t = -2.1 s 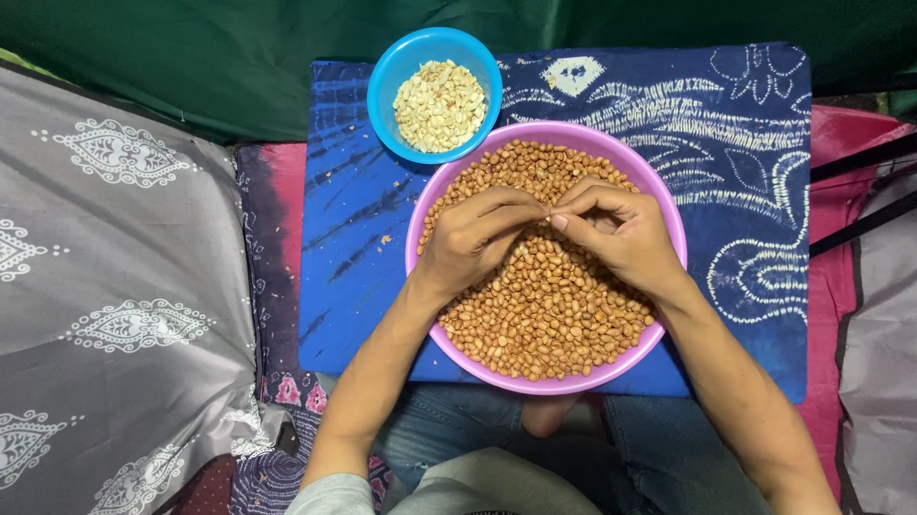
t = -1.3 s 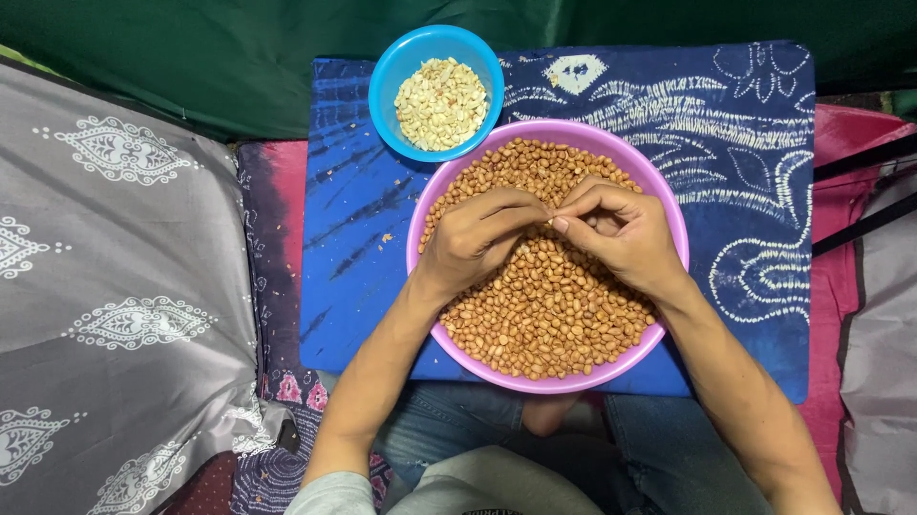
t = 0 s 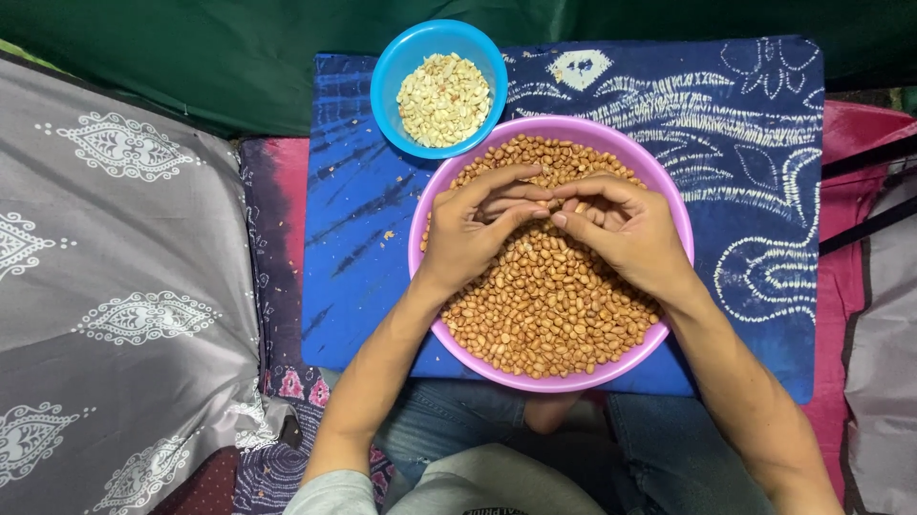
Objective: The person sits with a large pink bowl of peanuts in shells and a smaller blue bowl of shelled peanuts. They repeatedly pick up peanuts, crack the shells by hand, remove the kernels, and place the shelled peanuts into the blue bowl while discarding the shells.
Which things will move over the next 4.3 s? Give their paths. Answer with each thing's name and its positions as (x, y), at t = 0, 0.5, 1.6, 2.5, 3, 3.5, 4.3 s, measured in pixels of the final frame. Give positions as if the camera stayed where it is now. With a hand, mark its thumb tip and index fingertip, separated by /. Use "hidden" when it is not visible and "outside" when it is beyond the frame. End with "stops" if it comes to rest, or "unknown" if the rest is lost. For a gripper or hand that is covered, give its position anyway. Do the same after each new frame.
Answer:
left hand: (537, 208)/(535, 166) (536, 205)/(534, 162) (540, 207)/(548, 202) (542, 207)/(544, 201) (545, 211)/(557, 196) (535, 205)/(548, 193) (550, 206)/(555, 196)
right hand: (562, 229)/(561, 196) (556, 215)/(564, 193) (563, 206)/(561, 201) (569, 206)/(563, 192) (573, 203)/(566, 192) (592, 193)/(581, 164) (572, 199)/(580, 152)

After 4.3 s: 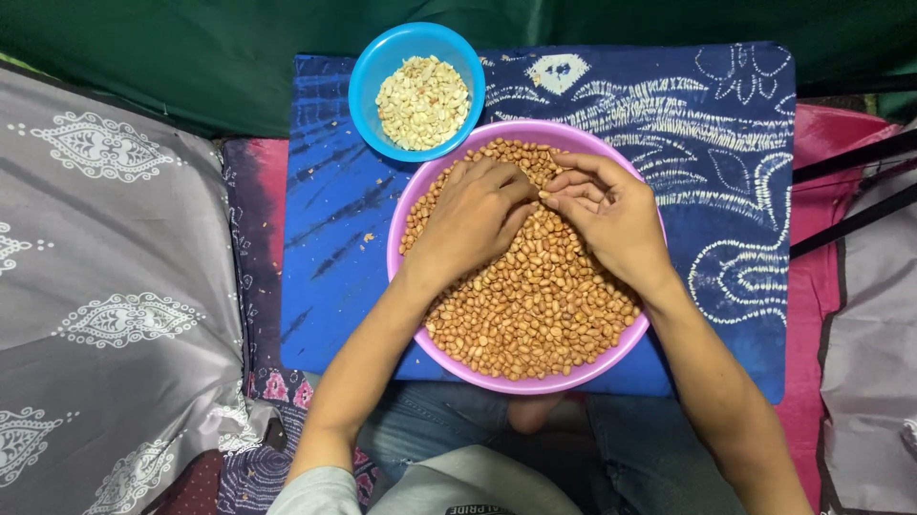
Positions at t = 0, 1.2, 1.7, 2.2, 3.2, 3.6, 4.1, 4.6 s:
left hand: (528, 208)/(532, 199) (523, 216)/(531, 214) (523, 227)/(531, 221) (526, 227)/(531, 223) (528, 228)/(534, 221) stops
right hand: (548, 201)/(556, 155) (554, 205)/(566, 175) (547, 218)/(572, 184) (549, 216)/(572, 186) (553, 218)/(574, 191) (555, 215)/(578, 196) (555, 216)/(570, 203) (550, 214)/(559, 201)

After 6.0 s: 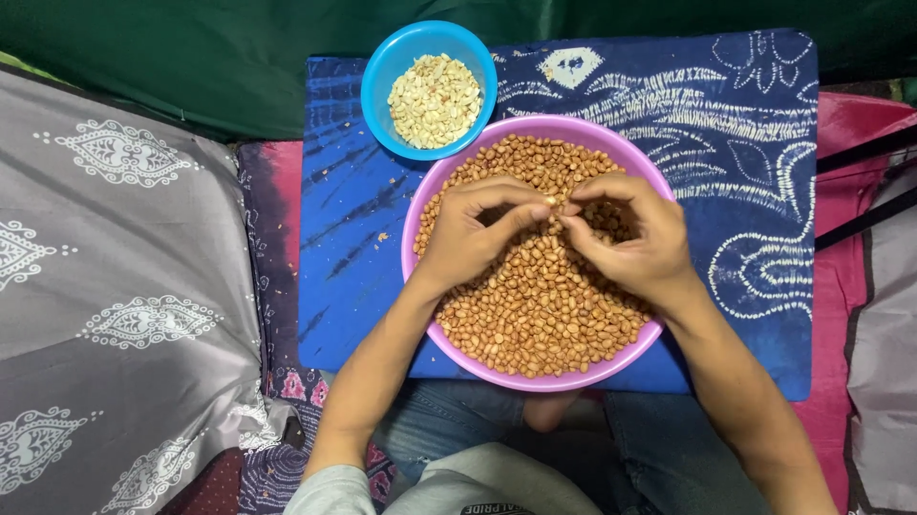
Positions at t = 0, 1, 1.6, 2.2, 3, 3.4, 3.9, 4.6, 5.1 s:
peanut: (552, 200) (554, 201) (551, 205) (549, 207) (551, 209) (555, 215) (557, 220) (559, 221) (558, 206)
right hand: (568, 213)/(581, 191) (561, 208)/(563, 201) (558, 210)/(561, 210) (559, 212)/(562, 212) (564, 209)/(557, 210) (565, 218)/(564, 220) (563, 220)/(566, 223) (563, 220)/(571, 225) (565, 213)/(566, 204)

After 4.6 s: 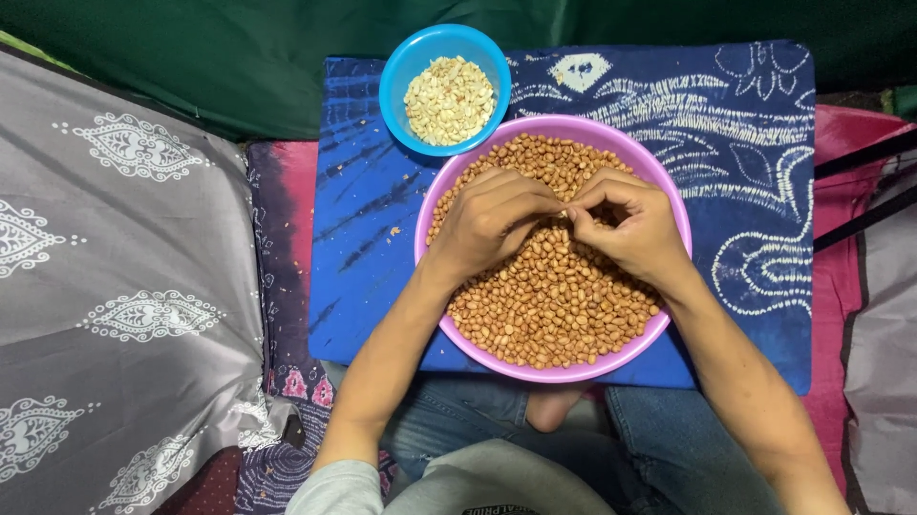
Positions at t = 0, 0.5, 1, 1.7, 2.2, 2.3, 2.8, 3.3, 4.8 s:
peanut: (563, 213) (563, 197) (567, 196) (566, 197) (570, 196) (569, 196) (570, 196) (569, 200) (566, 206)
left hand: (551, 208)/(556, 209) (549, 197)/(562, 191) (550, 198)/(560, 196) (556, 199)/(565, 192) (559, 200)/(564, 193) (557, 198)/(564, 193) (557, 200)/(565, 193) (559, 204)/(563, 196) (551, 203)/(561, 207)
right hand: (567, 214)/(574, 219) (569, 206)/(570, 197) (574, 193)/(585, 174) (581, 195)/(601, 165) (581, 194)/(598, 168) (579, 197)/(595, 171) (578, 201)/(595, 174) (572, 206)/(589, 177) (579, 213)/(604, 190)

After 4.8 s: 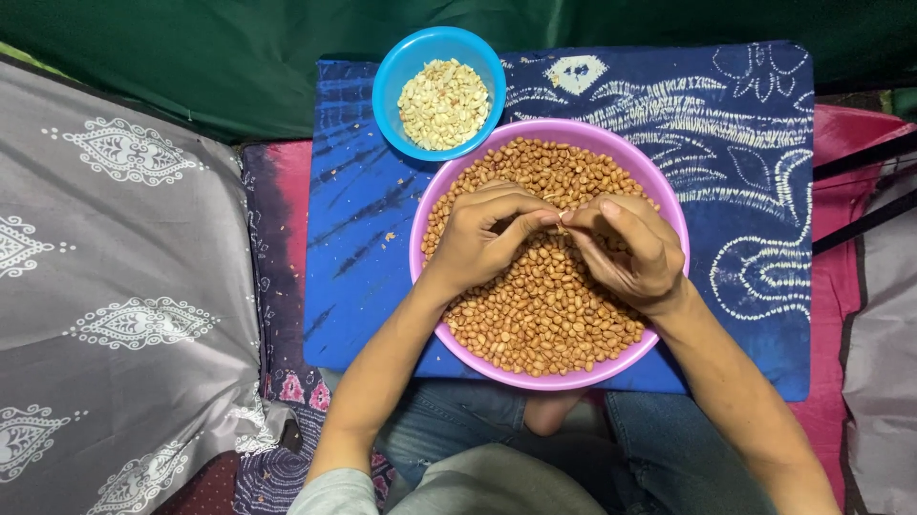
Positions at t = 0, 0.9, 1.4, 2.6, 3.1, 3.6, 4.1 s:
right hand: (575, 222)/(601, 200) (573, 219)/(598, 189) (570, 217)/(592, 189) (561, 216)/(561, 207) stops

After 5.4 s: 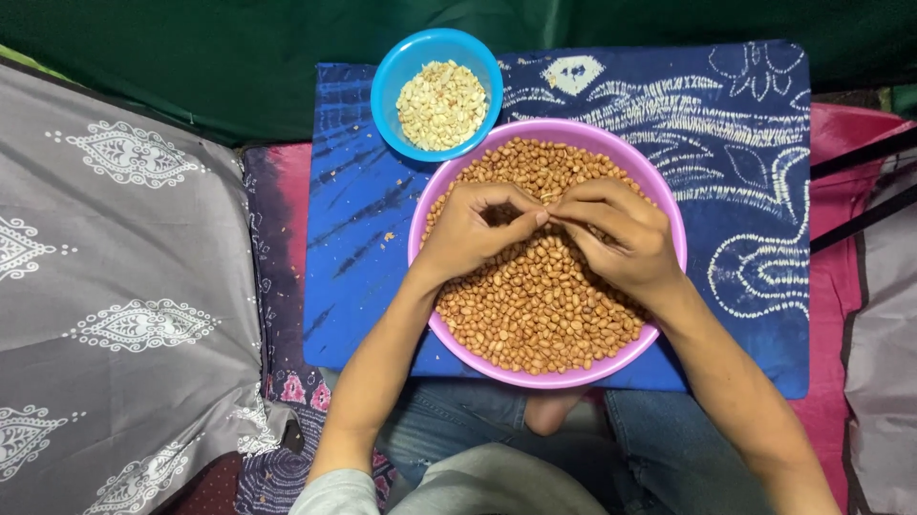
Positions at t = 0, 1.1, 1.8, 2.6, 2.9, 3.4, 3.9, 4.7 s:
left hand: (539, 221)/(544, 217) (522, 222)/(518, 209) (538, 205)/(543, 195) (536, 205)/(543, 198) (532, 206)/(540, 196) (537, 215)/(541, 198) (542, 211)/(545, 200) (538, 207)/(545, 205)
right hand: (561, 210)/(558, 213) (557, 201)/(550, 189) (553, 206)/(555, 204) (556, 197)/(552, 196) (550, 203)/(550, 195) (553, 207)/(559, 206) (555, 212)/(561, 209) (563, 204)/(570, 165)

